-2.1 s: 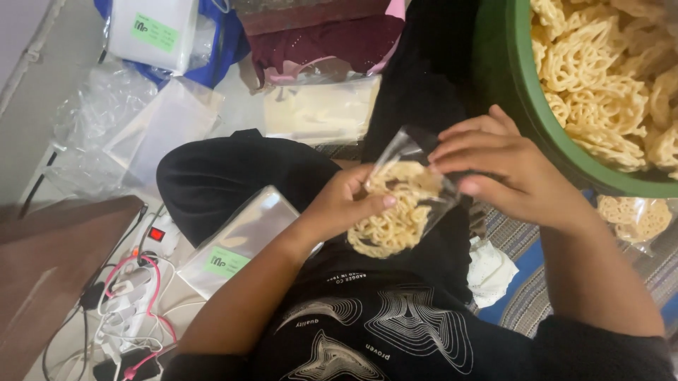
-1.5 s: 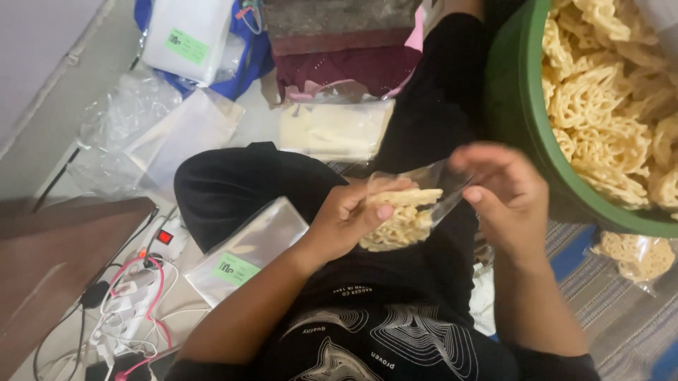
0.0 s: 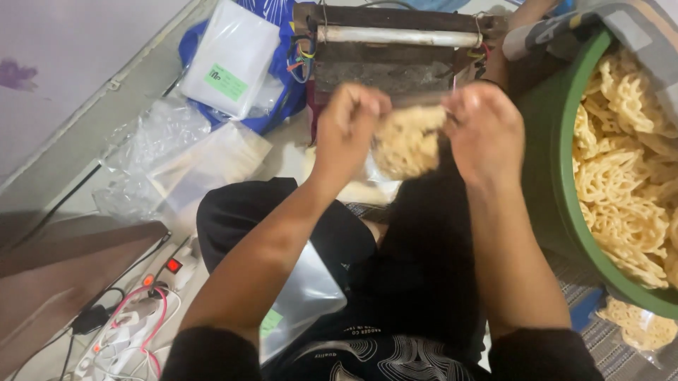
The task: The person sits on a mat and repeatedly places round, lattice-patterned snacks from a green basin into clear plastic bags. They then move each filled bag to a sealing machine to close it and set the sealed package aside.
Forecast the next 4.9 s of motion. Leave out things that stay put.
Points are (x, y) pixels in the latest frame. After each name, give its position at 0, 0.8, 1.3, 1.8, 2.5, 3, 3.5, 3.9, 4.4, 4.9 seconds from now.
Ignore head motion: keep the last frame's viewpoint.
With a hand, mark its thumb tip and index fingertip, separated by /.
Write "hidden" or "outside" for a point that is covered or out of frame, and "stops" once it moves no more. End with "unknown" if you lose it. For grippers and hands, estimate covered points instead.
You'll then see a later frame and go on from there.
clear plastic bag with snacks: (409, 140) (390, 111) (397, 159) (398, 257) (584, 286) hidden hidden hidden hidden hidden
clear plastic bag: hidden hidden hidden hidden hidden hidden hidden hidden (426, 227) (404, 239)
round lattice snack: (413, 122) (392, 79) (392, 142) (391, 244) (576, 264) hidden hidden hidden hidden hidden
left hand: (377, 107)/(373, 112) (355, 49)/(356, 50) (385, 145)/(385, 142) (324, 231)/(331, 232) outside/(457, 295) unknown
right hand: (464, 102)/(466, 101) (439, 53)/(441, 57) (420, 143)/(424, 119) (462, 262)/(446, 234) (661, 374)/(649, 331) outside outside (605, 241)/(646, 219) outside (634, 226)/(647, 228)

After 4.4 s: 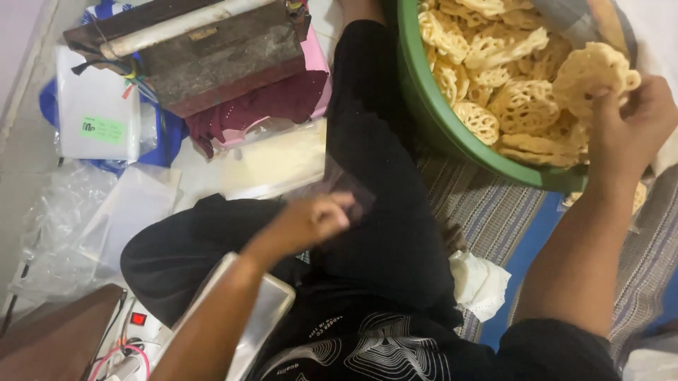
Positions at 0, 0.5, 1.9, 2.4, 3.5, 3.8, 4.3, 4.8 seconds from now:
clear plastic bag: (334, 193) (327, 212) (300, 248) (296, 253) (301, 264) (302, 266) (301, 257) (355, 292)
pair of round lattice snacks: (593, 79) hidden hidden (419, 155) (338, 281) (312, 258) (328, 287) (341, 310)
left hand: (343, 221)/(343, 220) (339, 244)/(349, 229) (256, 266)/(267, 268) (267, 242)/(281, 234) (301, 253)/(307, 222) (308, 247)/(307, 214) (313, 270)/(309, 213) (339, 315)/(353, 281)
right hand: (601, 93)/(606, 100) (530, 111)/(546, 107) (482, 58)/(460, 31) (464, 202)/(442, 176) (366, 264)/(342, 243) (329, 255)/(316, 230) (330, 252)/(333, 248) (434, 172)/(426, 158)

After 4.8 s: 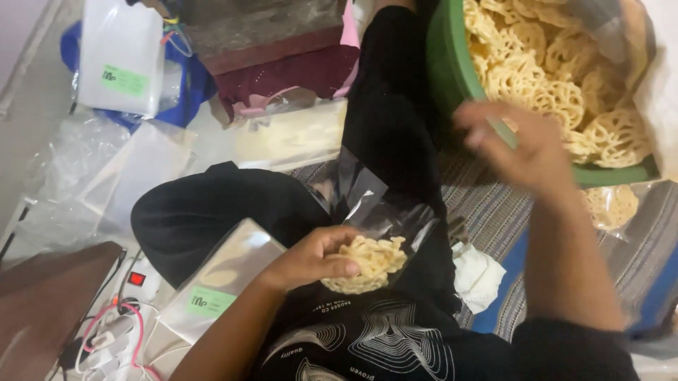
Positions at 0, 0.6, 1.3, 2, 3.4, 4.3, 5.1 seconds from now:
clear plastic bag: (379, 249) (375, 236) (367, 234) (375, 237) (403, 244) (403, 244) (383, 194)
pair of round lattice snacks: (363, 265) (365, 254) (358, 251) (365, 251) (399, 241) (399, 241) (379, 207)
broken lattice snack: hidden hidden (525, 56) (510, 57) (523, 54) (581, 39) (550, 86)
left hand: (360, 271)/(372, 244) (365, 259)/(374, 230) (357, 255)/(367, 224) (365, 252)/(373, 226) (501, 94)/(484, 30) (511, 118)/(521, 64) (369, 222)/(383, 190)
right hand: (469, 137)/(462, 124) (504, 101)/(514, 41) (519, 56)/(546, 34) (513, 50)/(538, 34) (528, 45)/(540, 45) (587, 51)/(600, 35) (557, 105)/(585, 62)

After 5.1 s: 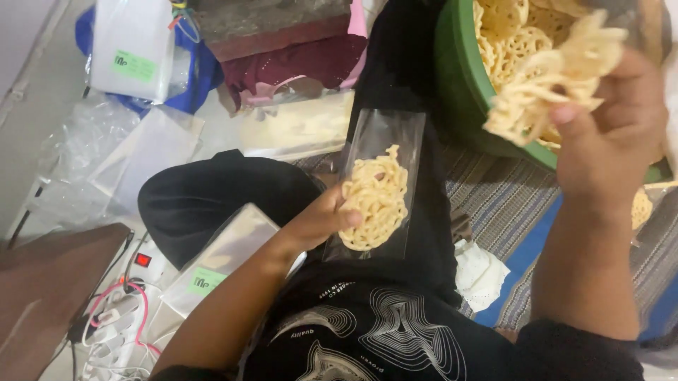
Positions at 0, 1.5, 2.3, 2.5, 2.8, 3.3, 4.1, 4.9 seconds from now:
clear plastic bag: (378, 188) (340, 173) (331, 159) (323, 157) (299, 145) (272, 42) (278, 43) (290, 146)
pair of round lattice snacks: (374, 201) (325, 203) (321, 166) (311, 165) (289, 150) (271, 78) (280, 74) (269, 165)
broken lattice snack: (551, 83) (330, 169) (323, 155) (313, 155) (291, 141) (269, 25) (274, 21) (287, 138)
left hand: (362, 215)/(380, 185) (328, 181)/(329, 141) (281, 150)/(282, 162) (268, 147)/(269, 146) (253, 129)/(256, 118) outside outside (215, 118)/(227, 119)
right hand: (556, 102)/(588, 58) (388, 152)/(398, 115) (390, 145)/(402, 147) (388, 140)/(383, 146) (348, 127)/(345, 121) outside outside (358, 82)/(358, 93)

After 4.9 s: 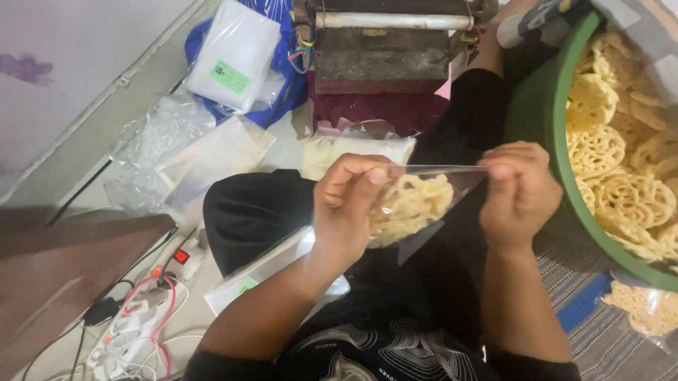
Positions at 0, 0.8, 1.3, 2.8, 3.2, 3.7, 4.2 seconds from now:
clear plastic bag: (422, 203) (473, 302) hidden hidden hidden hidden hidden
clear plastic bag: (415, 246) (410, 232) (407, 224) (388, 241) (368, 234) (404, 236) (417, 224)
pair of round lattice snacks: (400, 217) (490, 308) hidden hidden hidden hidden hidden
broken lattice snack: (422, 196) (438, 293) hidden hidden hidden hidden hidden
round lattice snack: hidden hidden hidden (616, 150) (616, 156) (428, 239) (413, 227)
round lattice snack: hidden hidden hidden hidden outside (458, 266) (481, 257)
left hand: (373, 168)/(380, 170) (485, 363)/(482, 291) (439, 277)/(430, 250) (382, 228)/(399, 214) (366, 235)/(386, 235) (395, 239)/(422, 220) (398, 241)/(418, 216)
right hand: (501, 162)/(485, 167) (467, 307)/(458, 275) (637, 253)/(655, 219) (614, 162)/(626, 168) (675, 193)/outside (470, 276)/(459, 256) (482, 270)/(480, 249)

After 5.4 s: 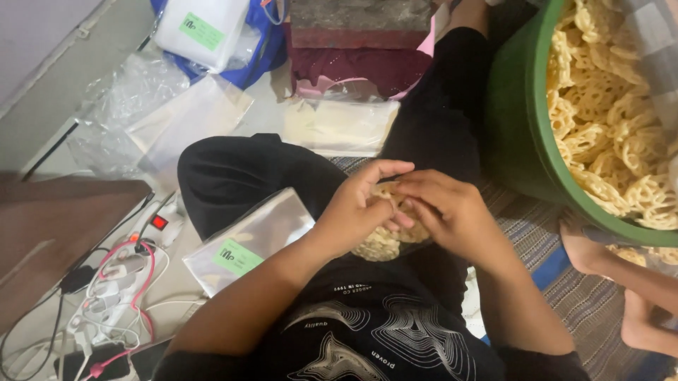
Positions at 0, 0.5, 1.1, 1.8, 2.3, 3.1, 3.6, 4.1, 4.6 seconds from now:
clear plastic bag: (390, 224) (396, 212) (397, 203) (393, 227) (412, 237) (427, 196) (428, 207) (428, 215) (421, 201)
round lattice snack: (376, 243) (379, 230) (367, 215) hidden hidden hidden hidden hidden hidden
round lattice snack: (400, 210) (428, 172) (435, 184) (389, 235) (398, 249) (408, 208) (408, 220) (409, 229) (400, 215)
curved lattice snack piece: hidden hidden hidden hidden hidden (557, 120) (468, 176) (485, 180) (464, 173)
left hand: (390, 204)/(407, 168) (369, 239)/(384, 204) (354, 223)/(373, 191) (390, 243)/(398, 205) (395, 268)/(403, 236) (404, 222)/(410, 176) (409, 233)/(409, 184) (404, 240)/(411, 191) (400, 228)/(401, 178)
right hand: (404, 198)/(391, 191) (459, 158)/(460, 146) (449, 168)/(436, 151) (415, 204)/(413, 207) (548, 119)/(555, 105) (580, 125)/(584, 111) (489, 201)/(478, 164) (509, 163)/(501, 160) (474, 162)/(494, 165)

